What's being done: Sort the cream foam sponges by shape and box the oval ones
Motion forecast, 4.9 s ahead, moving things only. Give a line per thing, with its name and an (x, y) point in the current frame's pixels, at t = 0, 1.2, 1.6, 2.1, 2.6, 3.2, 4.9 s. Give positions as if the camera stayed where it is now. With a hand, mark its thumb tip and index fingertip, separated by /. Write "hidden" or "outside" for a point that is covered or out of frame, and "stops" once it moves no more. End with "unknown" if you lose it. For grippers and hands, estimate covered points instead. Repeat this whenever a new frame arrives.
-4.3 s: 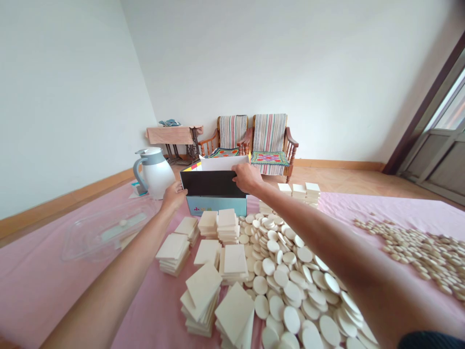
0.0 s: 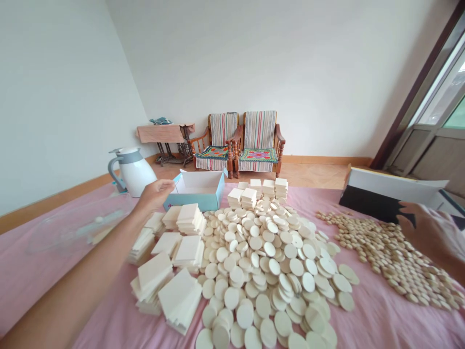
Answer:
black cardboard box with white interior: (392, 200) (414, 208) (414, 208) (414, 208) (414, 208) (414, 208) (335, 185)
left hand: (179, 184)/(176, 182) outside/(272, 315) outside/(287, 290) outside/(299, 296) (307, 345)/(312, 291) outside/(318, 303) (293, 308)/(301, 289)
right hand: (396, 217)/(399, 203) (277, 335)/(268, 308) (288, 345)/(276, 305) (306, 334)/(293, 300) (319, 318)/(308, 296) (339, 310)/(328, 288) (338, 191)/(331, 190)

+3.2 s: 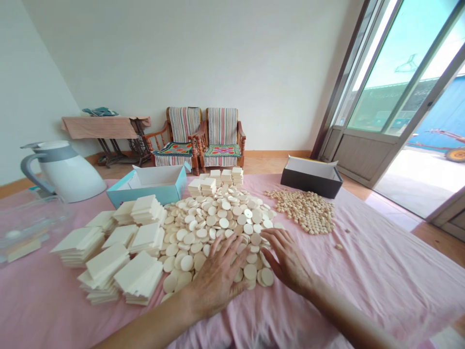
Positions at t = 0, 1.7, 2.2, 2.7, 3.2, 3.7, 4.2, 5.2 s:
black cardboard box with white interior: (311, 177) (275, 171) (279, 166) (276, 171) (279, 178) (284, 183) (283, 182) (286, 185)
left hand: (250, 286)/(252, 250) (238, 260)/(244, 246) (237, 259)/(245, 246) unknown
right hand: (264, 250)/(259, 238) (277, 175)/(273, 175) (279, 171)/(275, 171) (276, 177)/(272, 178) (286, 187)/(281, 189) (292, 193)/(288, 196) (289, 191)/(286, 193) (296, 197)/(290, 199)

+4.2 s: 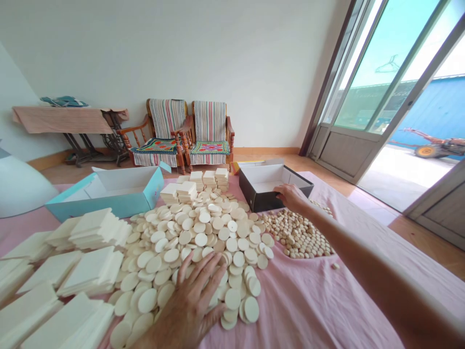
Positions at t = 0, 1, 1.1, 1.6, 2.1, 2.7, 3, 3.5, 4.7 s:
cream oval foam sponge: hidden hidden hidden hidden hidden (297, 210) (294, 227) (292, 225) (289, 183)
left hand: (223, 302)/(230, 269) (219, 304)/(225, 272) (217, 302)/(224, 271) (216, 294)/(223, 271) (215, 290)/(222, 271) (262, 290)/(262, 272) (268, 296)/(269, 279) (256, 292)/(264, 275) (268, 272)/(270, 262)
right hand: (279, 196)/(276, 198) (287, 204)/(281, 206) (287, 214)/(278, 216) (295, 216)/(287, 218) (286, 220)/(285, 222) (298, 216)/(295, 214) (298, 228)/(300, 234) (296, 227)/(293, 226) (288, 188)/(286, 185)

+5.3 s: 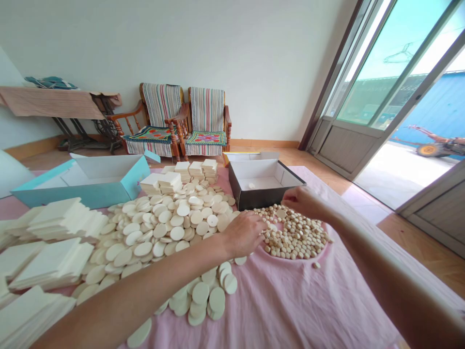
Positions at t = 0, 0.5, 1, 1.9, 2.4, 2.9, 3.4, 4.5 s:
cream oval foam sponge: (272, 227) hidden hidden (250, 172) hidden hidden hidden hidden
left hand: (265, 237)/(263, 236) (278, 228)/(281, 228) (270, 226)/(277, 226) (255, 175)/(255, 172) (203, 198)/(207, 193) (185, 230)/(192, 224) (178, 236)/(186, 231) (180, 241)/(189, 236)
right hand: (283, 201)/(286, 207) (291, 207)/(285, 206) (301, 217)/(296, 221) (272, 173)/(276, 175) (231, 224)/(230, 207) (214, 208)/(215, 197) (220, 201)/(218, 201) (220, 206)/(211, 200)

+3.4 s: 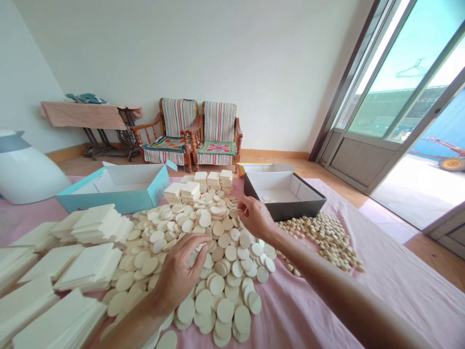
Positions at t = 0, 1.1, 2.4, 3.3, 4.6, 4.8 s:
right hand: (241, 211)/(239, 212) (241, 217)/(231, 210) (233, 212)/(237, 217) (220, 212)/(225, 207) (245, 226)/(245, 225) (247, 229)/(245, 227)

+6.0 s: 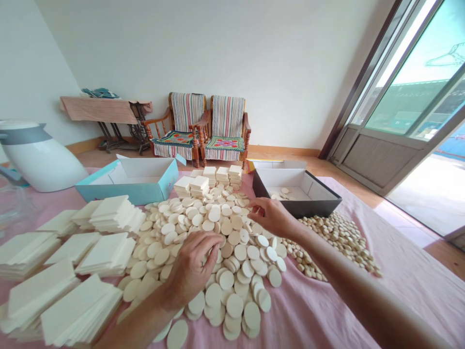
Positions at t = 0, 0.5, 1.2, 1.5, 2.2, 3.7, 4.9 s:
left hand: (216, 246)/(224, 242) (221, 239)/(226, 218) (220, 239)/(228, 232) (217, 239)/(228, 231) (217, 239)/(227, 232) (268, 198)/(267, 189) (267, 206)/(277, 197)
right hand: (250, 215)/(248, 210) (233, 230)/(233, 216) (250, 219)/(244, 219) (269, 186)/(264, 183) (262, 221)/(258, 217) (284, 182)/(287, 189) (287, 195)/(280, 197)

